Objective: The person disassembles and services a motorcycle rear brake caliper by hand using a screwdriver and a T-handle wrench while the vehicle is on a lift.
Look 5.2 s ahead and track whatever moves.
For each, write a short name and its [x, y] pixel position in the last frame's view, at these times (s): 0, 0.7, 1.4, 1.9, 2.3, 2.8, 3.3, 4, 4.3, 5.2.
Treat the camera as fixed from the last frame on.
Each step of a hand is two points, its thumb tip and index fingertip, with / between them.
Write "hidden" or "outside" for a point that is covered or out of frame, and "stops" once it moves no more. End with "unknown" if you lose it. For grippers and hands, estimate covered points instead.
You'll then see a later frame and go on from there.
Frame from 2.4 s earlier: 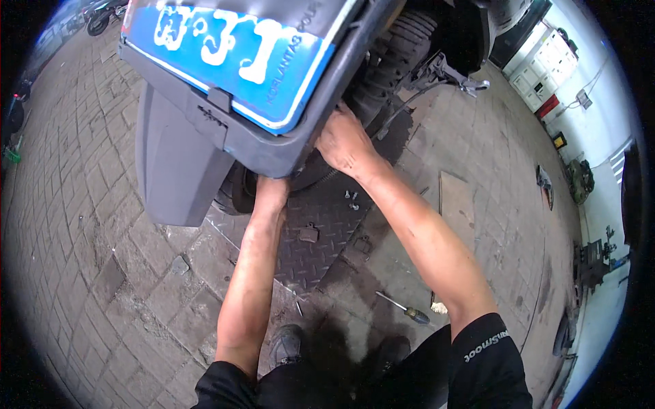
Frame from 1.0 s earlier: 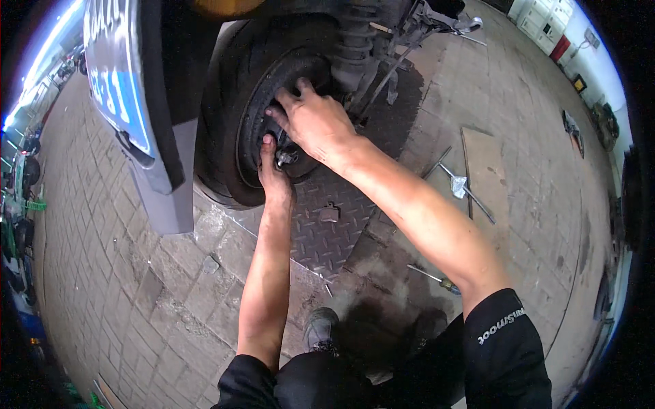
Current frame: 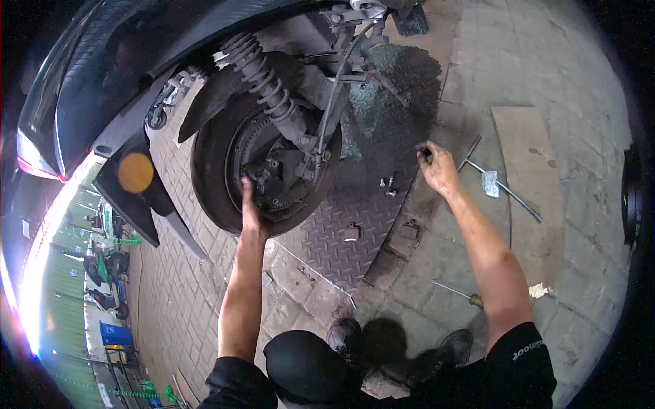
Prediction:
screwdriver with black and yellow handle: [465, 297] [465, 297] [465, 297] [478, 296] [463, 288] [229, 118] [226, 121] [190, 181] [170, 154] [337, 269]
rear brake caliper: [266, 177] [267, 182] [270, 170] [271, 171] [278, 170] [286, 164] [285, 168] [283, 174] [288, 164] [286, 183]
left hand: [242, 179]/[265, 175] [238, 180]/[260, 173] [242, 168]/[265, 165] [250, 170]/[271, 163] [260, 173]/[284, 176] [270, 165]/[294, 161] [266, 175]/[287, 164] [266, 176]/[276, 168] [269, 167]/[287, 165] [279, 222]/[292, 212]
right hand: [420, 153]/[422, 146] [432, 159]/[436, 148] [430, 163]/[431, 148] [496, 317]/[507, 294] [489, 305]/[501, 285] [209, 47]/[243, 34] [217, 81]/[222, 60] [188, 170]/[208, 159] [146, 105]/[171, 105] [357, 278]/[360, 249]

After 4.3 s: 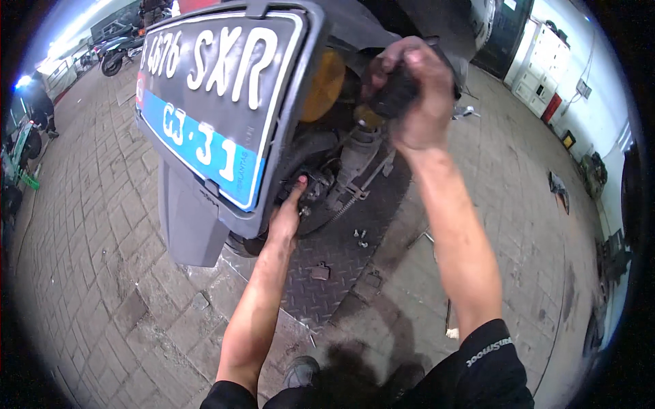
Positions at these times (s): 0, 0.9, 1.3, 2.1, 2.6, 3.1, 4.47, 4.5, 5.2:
screwdriver with black and yellow handle: [370, 115] [375, 301] [353, 305] [268, 289] [260, 268] [265, 284] [263, 284] stops
rear brake caliper: [316, 186] [306, 212] stops
left hand: [301, 180]/[295, 185] [276, 243]/[282, 237] [304, 272]/[306, 269] [286, 282]/[290, 270] [280, 278]/[272, 263] [326, 304]/[323, 281] [343, 307]/[341, 277] [343, 307]/[343, 277] [342, 306]/[347, 280]
right hand: [409, 51]/[384, 67] [373, 312]/[376, 286] [376, 312]/[387, 292] [296, 290]/[288, 288] [290, 287]/[285, 287] [279, 283]/[289, 276] [280, 281]/[282, 279] [280, 280]/[281, 277] [277, 275]/[278, 275]

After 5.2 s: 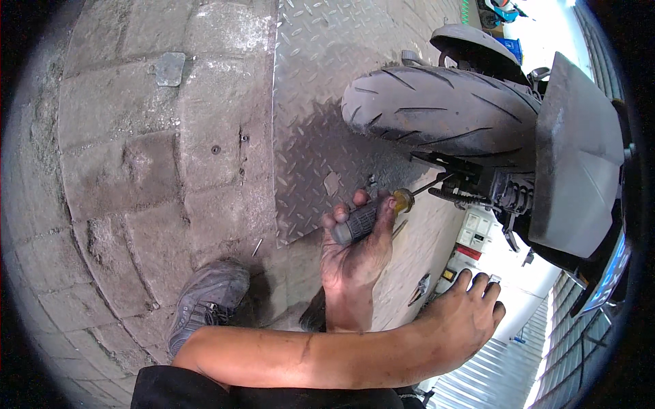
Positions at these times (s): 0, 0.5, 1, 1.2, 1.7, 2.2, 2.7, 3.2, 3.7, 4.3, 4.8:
screwdriver with black and yellow handle: [399, 201] [405, 242] [384, 223] [403, 227] [403, 197] [399, 214] [340, 195] [325, 282] stops
rear brake caliper: [466, 181] [466, 181] [466, 181] [466, 181] [457, 180] [466, 180] [476, 180] [485, 180] stops
short silver bolt: [367, 194] [367, 194] [367, 194] [367, 194] [367, 194] [367, 194] [367, 194] [367, 194] [367, 194] [367, 190] [450, 223]
left hand: [477, 326]/[484, 307] [472, 317]/[484, 274] [474, 297]/[493, 260] [505, 231]/[512, 206] [490, 211]/[495, 195] [478, 223]/[488, 210] [471, 199]/[486, 190] [465, 189]/[467, 128] [483, 85]/[495, 15] [301, 155]/[286, 138] [437, 164]/[410, 134]
right hand: [393, 202]/[379, 192] [366, 245]/[362, 244] [349, 224]/[349, 218] [373, 219]/[367, 215] [361, 187]/[365, 185] [350, 218]/[368, 210] [300, 200]/[306, 190] [328, 282]/[323, 271] [336, 247]/[342, 227] [349, 186]/[358, 176] [428, 209]/[431, 200]

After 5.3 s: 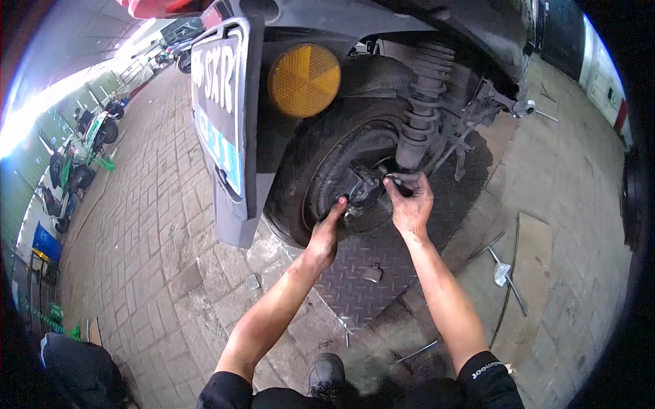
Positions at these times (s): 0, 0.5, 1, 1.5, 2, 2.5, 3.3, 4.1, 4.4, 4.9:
rear brake caliper: [360, 187] [359, 185] [364, 183] [361, 184] [368, 183] [366, 183] [373, 183] [361, 183] [357, 183] [353, 187]
short silver bolt: [424, 239] [424, 239] [424, 239] hidden hidden hidden hidden [425, 243] [417, 240] [362, 218]
left hand: [341, 199]/[351, 203] [336, 198]/[348, 196] [337, 190]/[351, 195] [341, 194]/[353, 195] [356, 178]/[362, 189] [352, 181]/[359, 190] [352, 175]/[357, 190] [337, 186]/[341, 193] [332, 191]/[344, 197] [333, 191]/[357, 196]
right hand: [387, 181]/[398, 179] [377, 189]/[389, 183] [380, 183]/[390, 180] [388, 186]/[395, 185] [388, 183]/[397, 184] [389, 184]/[396, 185] [402, 166]/[394, 184] [430, 243]/[432, 234] [412, 242]/[417, 238] [367, 224]/[376, 218]

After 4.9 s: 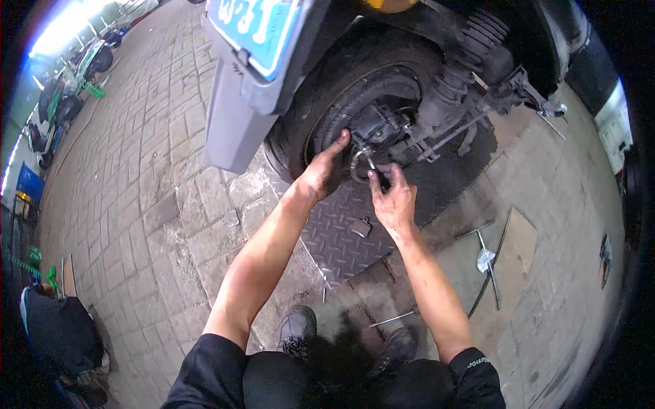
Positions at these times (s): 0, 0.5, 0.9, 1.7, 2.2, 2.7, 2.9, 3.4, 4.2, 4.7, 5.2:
metal T-handle wrench: [488, 264] [488, 264] [488, 264] [482, 264] [524, 246] [459, 213] [465, 221] [460, 205] [461, 219] stops
left hand: [344, 130]/[366, 142] [347, 130]/[361, 144] [344, 132]/[356, 143] [381, 296]/[386, 273] [497, 263]/[505, 228] [475, 233]/[481, 233] [460, 214]/[475, 212] [458, 201]/[470, 197] [486, 267]/[485, 262] [493, 264]/[499, 250] [507, 265]/[495, 265]
right hand: [372, 173]/[383, 168] [372, 171]/[379, 162] [372, 161]/[373, 171] [485, 280]/[489, 274] [535, 255]/[533, 246] [459, 312]/[468, 276] [477, 292]/[484, 277] [486, 279]/[493, 263] [512, 306]/[512, 298] [510, 280]/[491, 293] [483, 303]/[527, 289]

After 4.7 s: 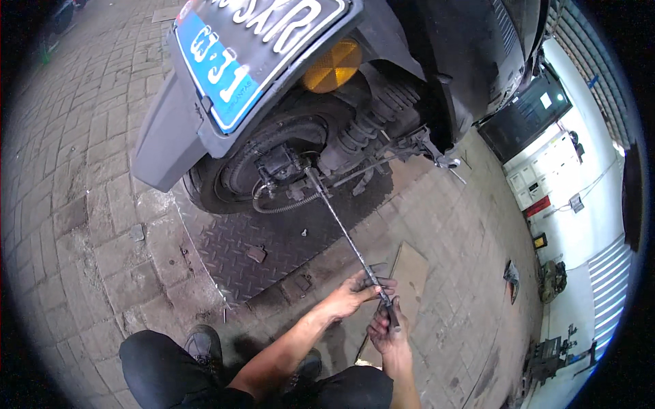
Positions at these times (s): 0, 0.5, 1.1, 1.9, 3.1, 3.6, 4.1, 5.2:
metal T-handle wrench: [354, 247] [351, 248] [350, 246] [351, 253] [310, 257] [313, 261] [314, 265] [318, 261]
left hand: [382, 287]/[387, 276] [395, 288]/[383, 288] [379, 286]/[384, 282] [339, 239]/[350, 239] [309, 249]/[321, 252] [345, 315]/[350, 308] [362, 299]/[357, 305] [348, 307]/[347, 305]
right hand: [401, 302]/[383, 312] [376, 320]/[417, 306] [387, 306]/[388, 302] [394, 309]/[381, 312] [360, 324]/[359, 320] [367, 320]/[346, 333] [353, 334]/[378, 316] [367, 324]/[353, 330]

